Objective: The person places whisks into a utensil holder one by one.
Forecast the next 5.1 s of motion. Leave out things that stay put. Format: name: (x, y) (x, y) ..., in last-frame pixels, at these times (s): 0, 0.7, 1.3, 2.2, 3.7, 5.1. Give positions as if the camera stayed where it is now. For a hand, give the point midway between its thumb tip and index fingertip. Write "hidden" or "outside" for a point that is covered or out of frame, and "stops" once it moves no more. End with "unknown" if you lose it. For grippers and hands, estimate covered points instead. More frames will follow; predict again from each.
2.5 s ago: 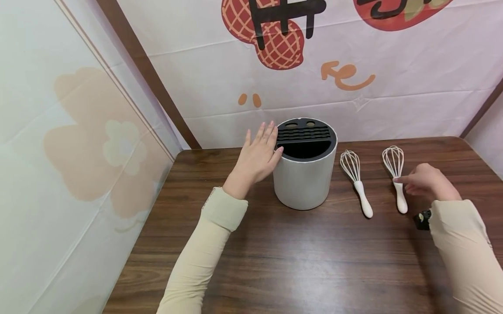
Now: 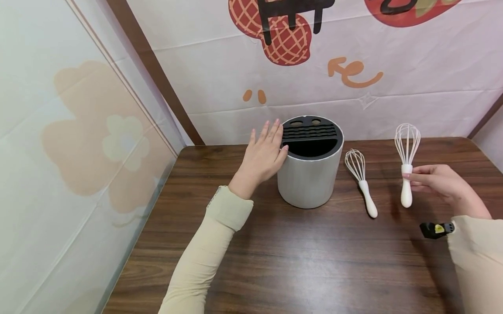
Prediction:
white wire whisk: (407, 167) (405, 161) (399, 155) (384, 141) (369, 121) (338, 115)
right hand: (391, 177) (393, 170) (387, 165) (371, 152) (350, 133) (323, 124)

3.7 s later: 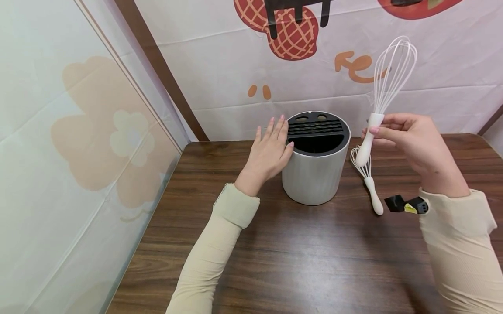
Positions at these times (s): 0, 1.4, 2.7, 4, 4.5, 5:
white wire whisk: (377, 115) (347, 108) (313, 118) (302, 139) (301, 143) (303, 146)
right hand: (358, 128) (329, 119) (297, 119) (287, 122) stops

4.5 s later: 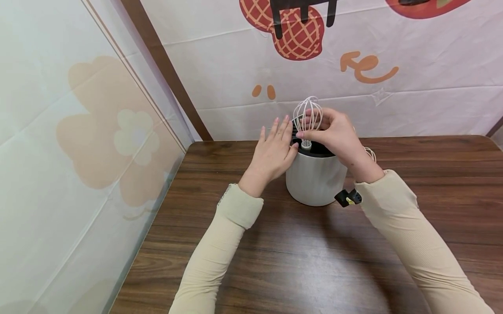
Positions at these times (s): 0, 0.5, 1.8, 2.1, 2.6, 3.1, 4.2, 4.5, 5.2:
white wire whisk: (372, 157) (372, 157) (372, 157) (372, 157) (372, 157) (372, 157) (372, 157) (372, 157) (375, 180)
right hand: (291, 124) (292, 121) (313, 119) (328, 120) (354, 127) (376, 144) (377, 169) (369, 177) (363, 188)

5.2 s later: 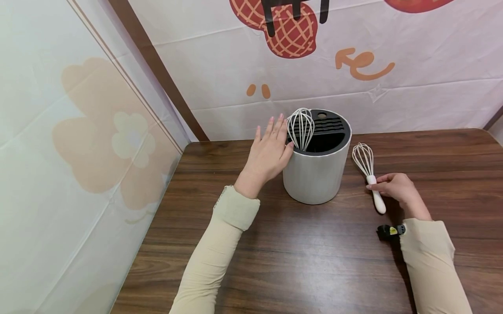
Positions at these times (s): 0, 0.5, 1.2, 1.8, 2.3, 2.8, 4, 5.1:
white wire whisk: (371, 178) (375, 178) (386, 175) (387, 175) (386, 173) (387, 170) (395, 155) (387, 137)
right hand: (360, 185) (363, 187) (373, 181) (373, 181) (373, 180) (373, 178) (380, 167) (374, 150)

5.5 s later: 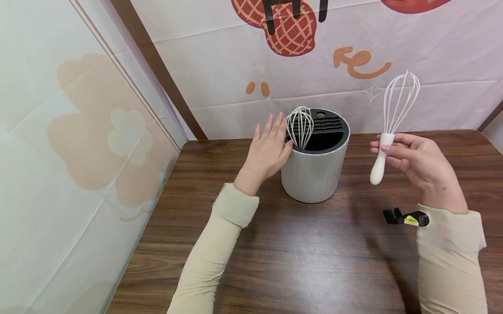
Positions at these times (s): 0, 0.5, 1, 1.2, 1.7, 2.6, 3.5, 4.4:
white wire whisk: (387, 135) (385, 130) (382, 126) (381, 124) (374, 121) (363, 113) (356, 102) (346, 97)
right hand: (371, 144) (368, 139) (365, 135) (363, 135) (357, 130) (345, 121) (336, 110) (327, 102)

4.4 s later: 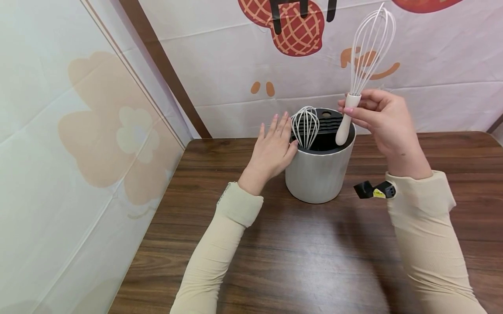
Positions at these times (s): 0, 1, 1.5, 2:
white wire whisk: (354, 97) (344, 126) (343, 133) hidden
right hand: (334, 102) (329, 117) (329, 118) unknown

